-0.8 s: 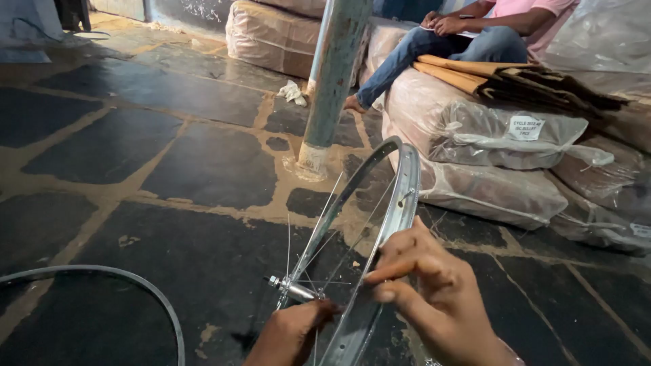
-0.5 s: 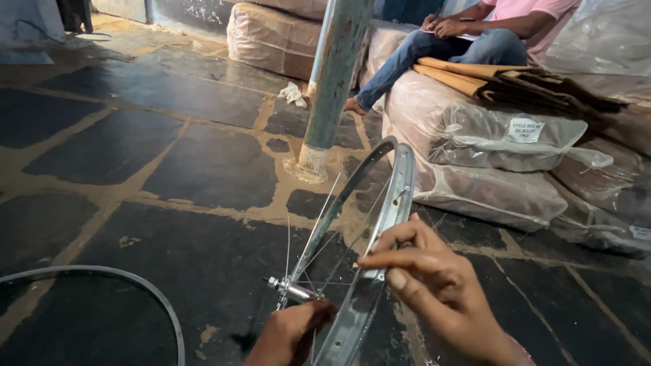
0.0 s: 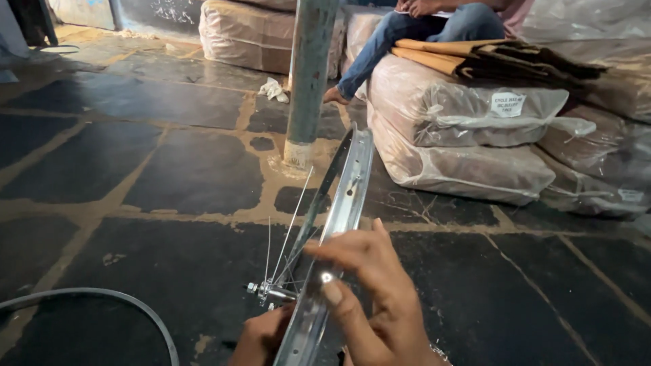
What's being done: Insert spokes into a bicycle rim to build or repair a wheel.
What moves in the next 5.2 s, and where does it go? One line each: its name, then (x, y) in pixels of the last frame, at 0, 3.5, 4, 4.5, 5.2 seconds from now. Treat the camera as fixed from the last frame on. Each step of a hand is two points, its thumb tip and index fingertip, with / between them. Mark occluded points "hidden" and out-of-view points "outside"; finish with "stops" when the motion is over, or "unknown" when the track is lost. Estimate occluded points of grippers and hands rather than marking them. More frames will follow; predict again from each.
silver bicycle wheel with hub and spokes: (320, 254) (309, 274) (312, 276) (319, 272) (322, 273)
left hand: (304, 329)/(309, 303) (307, 318)/(319, 316) (307, 321)/(319, 303) (309, 318)/(322, 313) (306, 318)/(326, 305)

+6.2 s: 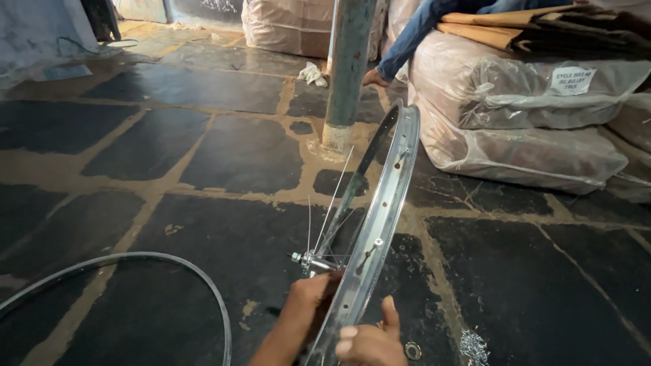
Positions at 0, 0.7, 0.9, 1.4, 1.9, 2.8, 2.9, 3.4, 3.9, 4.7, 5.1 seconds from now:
silver bicycle wheel with hub and spokes: (360, 236) (351, 236) (351, 237) (345, 233) (359, 228) (345, 210) stops
left hand: (339, 296)/(352, 279) (329, 285)/(336, 301) (320, 283)/(331, 298) (287, 341)/(286, 310) (314, 308)/(305, 260) (308, 286)/(314, 255) (310, 286)/(314, 257) (309, 283)/(310, 263) (315, 283)/(315, 262) (308, 268)/(311, 249) (308, 268)/(310, 249)
right hand: (349, 344)/(348, 347) (344, 332)/(368, 318) (340, 336)/(366, 324) (305, 290)/(329, 282) (372, 327)/(371, 318) (349, 282)/(327, 240) (338, 282)/(321, 243) (317, 282)/(320, 266) (314, 278)/(339, 251) (314, 296)/(333, 265) (312, 306)/(310, 292)

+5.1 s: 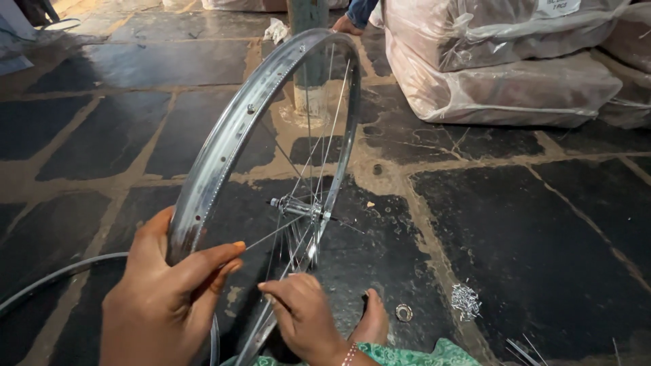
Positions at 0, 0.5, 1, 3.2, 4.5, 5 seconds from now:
silver bicycle wheel with hub and spokes: (277, 191) (286, 198) (281, 207) hidden (252, 255) (255, 252)
left hand: (236, 268)/(235, 245) (232, 300)/(238, 237) (232, 308)/(264, 252) unknown
right hand: (268, 300)/(264, 285) (277, 240)/(271, 239) (288, 255)/(277, 245) (457, 296)/(461, 296) (279, 322)/(258, 296) (274, 337)/(258, 300)

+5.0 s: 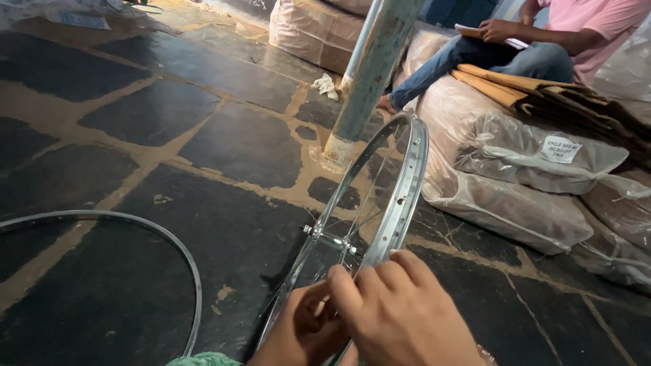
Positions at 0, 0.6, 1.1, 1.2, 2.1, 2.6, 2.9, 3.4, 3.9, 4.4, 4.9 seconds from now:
silver bicycle wheel with hub and spokes: (351, 236) (366, 226) (350, 214) (346, 209) (352, 204) (357, 203) stops
left hand: (356, 318)/(364, 297) (345, 315)/(349, 275) (323, 265)/(328, 265) (322, 259)/(324, 256) (315, 270)/(316, 256) (319, 279)/(315, 257) (318, 290)/(310, 261) (316, 289)/(308, 265) stops
right hand: (354, 301)/(346, 270) (343, 298)/(338, 266) (364, 256)/(357, 238) (361, 252)/(357, 235) (328, 267)/(319, 259) (325, 263)/(321, 259) (332, 264)/(331, 261) stops

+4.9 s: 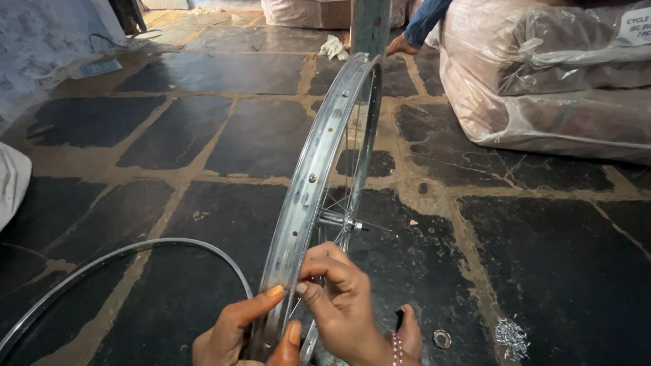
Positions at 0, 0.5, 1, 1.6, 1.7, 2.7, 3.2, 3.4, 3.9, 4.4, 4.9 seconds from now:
silver bicycle wheel with hub and spokes: (320, 205) (324, 204) (324, 204) (304, 212) (300, 212) (280, 225) (285, 229) (279, 233) (274, 239) stops
small metal spoke nipple: hidden hidden hidden hidden hidden (346, 261) (315, 307) (303, 308) hidden hidden hidden
left hand: (289, 320)/(273, 296) (297, 321)/(276, 295) (282, 320)/(266, 289) (275, 314)/(309, 281) (274, 313)/(312, 286) (282, 322)/(306, 290) (293, 337)/(312, 296) (290, 340)/(310, 294) (303, 330)/(317, 309) (304, 349)/(313, 322) (299, 336)/(317, 315)
right hand: (295, 286)/(293, 280) (295, 287)/(292, 280) (302, 287)/(297, 281) (313, 298)/(307, 295) (307, 302)/(302, 298) (347, 287)/(359, 272) (343, 331)/(323, 315) (334, 325)/(312, 314) (337, 311)/(296, 272) (307, 336)/(293, 296) (323, 323)/(303, 282)

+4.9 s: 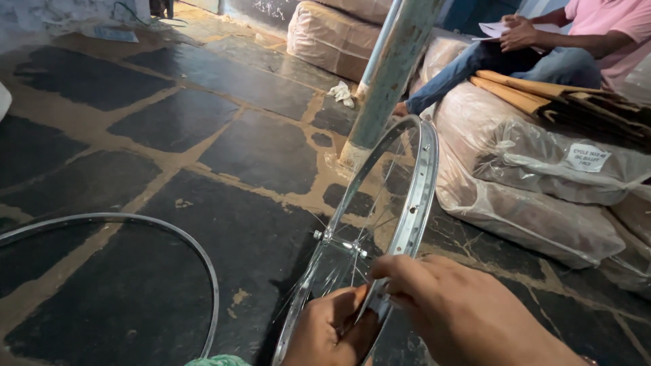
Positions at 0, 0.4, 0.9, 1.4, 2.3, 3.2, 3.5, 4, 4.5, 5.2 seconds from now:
silver bicycle wheel with hub and spokes: (362, 239) (362, 238) (362, 240) (361, 240) (360, 238) (358, 215) (363, 217) (365, 218) (368, 219) (372, 221)
left hand: (377, 314)/(381, 304) (370, 321)/(350, 290) (380, 315)/(383, 301) (376, 316)/(375, 302) (370, 320)/(374, 303) (335, 279)/(334, 267) (330, 286)/(341, 272) (331, 289)/(339, 275) (331, 287)/(340, 275) (332, 285)/(324, 271)
right hand: (400, 307)/(384, 274) (411, 307)/(373, 266) (406, 309)/(374, 270) (375, 314)/(359, 279) (361, 311)/(352, 279) (342, 276)/(332, 267) (346, 276)/(334, 265) (345, 278)/(336, 269) (347, 279)/(338, 271) (343, 284)/(350, 274)

